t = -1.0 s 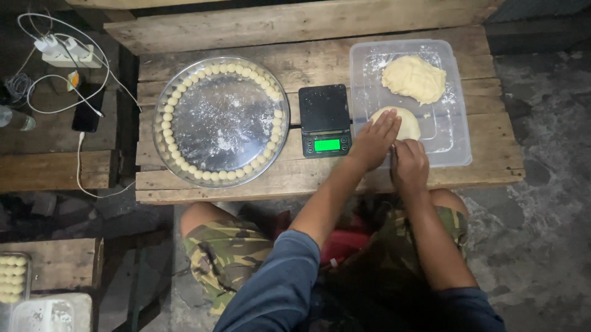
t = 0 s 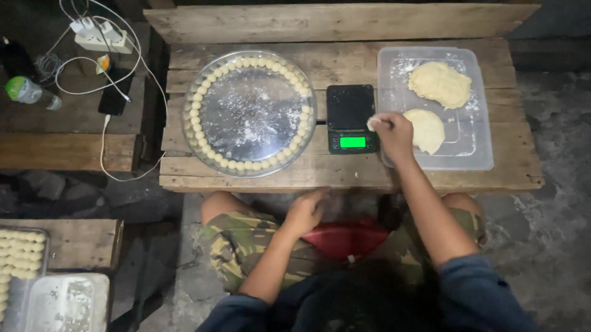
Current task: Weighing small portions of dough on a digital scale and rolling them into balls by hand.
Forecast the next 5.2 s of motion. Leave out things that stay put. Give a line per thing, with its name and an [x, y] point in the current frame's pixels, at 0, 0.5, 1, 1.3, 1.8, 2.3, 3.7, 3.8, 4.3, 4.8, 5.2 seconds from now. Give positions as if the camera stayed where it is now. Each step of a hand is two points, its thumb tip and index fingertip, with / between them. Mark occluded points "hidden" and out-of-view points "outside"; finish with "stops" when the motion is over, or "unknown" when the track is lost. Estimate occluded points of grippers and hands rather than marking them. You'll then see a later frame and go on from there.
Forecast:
small dough piece: [372, 124] [357, 113] stops
left hand: [323, 207]/[329, 198] [321, 200]/[327, 185] stops
right hand: [371, 121]/[377, 117] [388, 110]/[394, 104] [424, 153]/[438, 148] [429, 151]/[438, 148] [434, 149]/[437, 151] [378, 118]/[376, 118] [416, 143]/[419, 140] [416, 144]/[419, 142] [422, 136]/[422, 134] [364, 108]/[362, 109] [365, 106]/[372, 107]

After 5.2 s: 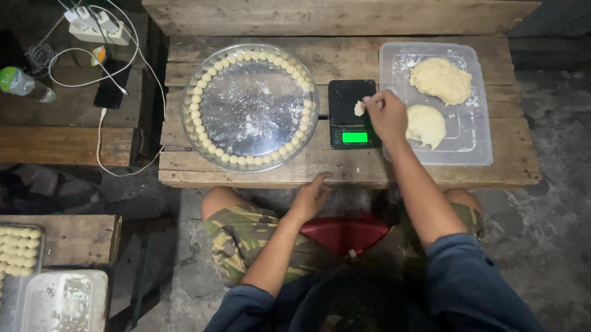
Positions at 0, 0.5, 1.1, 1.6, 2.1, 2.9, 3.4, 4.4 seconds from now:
left hand: [325, 195]/[331, 176] [329, 193]/[330, 185] [574, 284]/[512, 234] [334, 202]/[344, 193] [322, 205]/[329, 190] [324, 205]/[328, 198] [325, 206]/[327, 197] [324, 209]/[326, 201]
right hand: [366, 100]/[373, 102] [431, 144]/[445, 135] [425, 145]/[434, 146] [433, 146]/[437, 148] [397, 121]/[395, 122] [436, 126]/[437, 124] [429, 142]/[436, 139] [379, 108]/[377, 110]

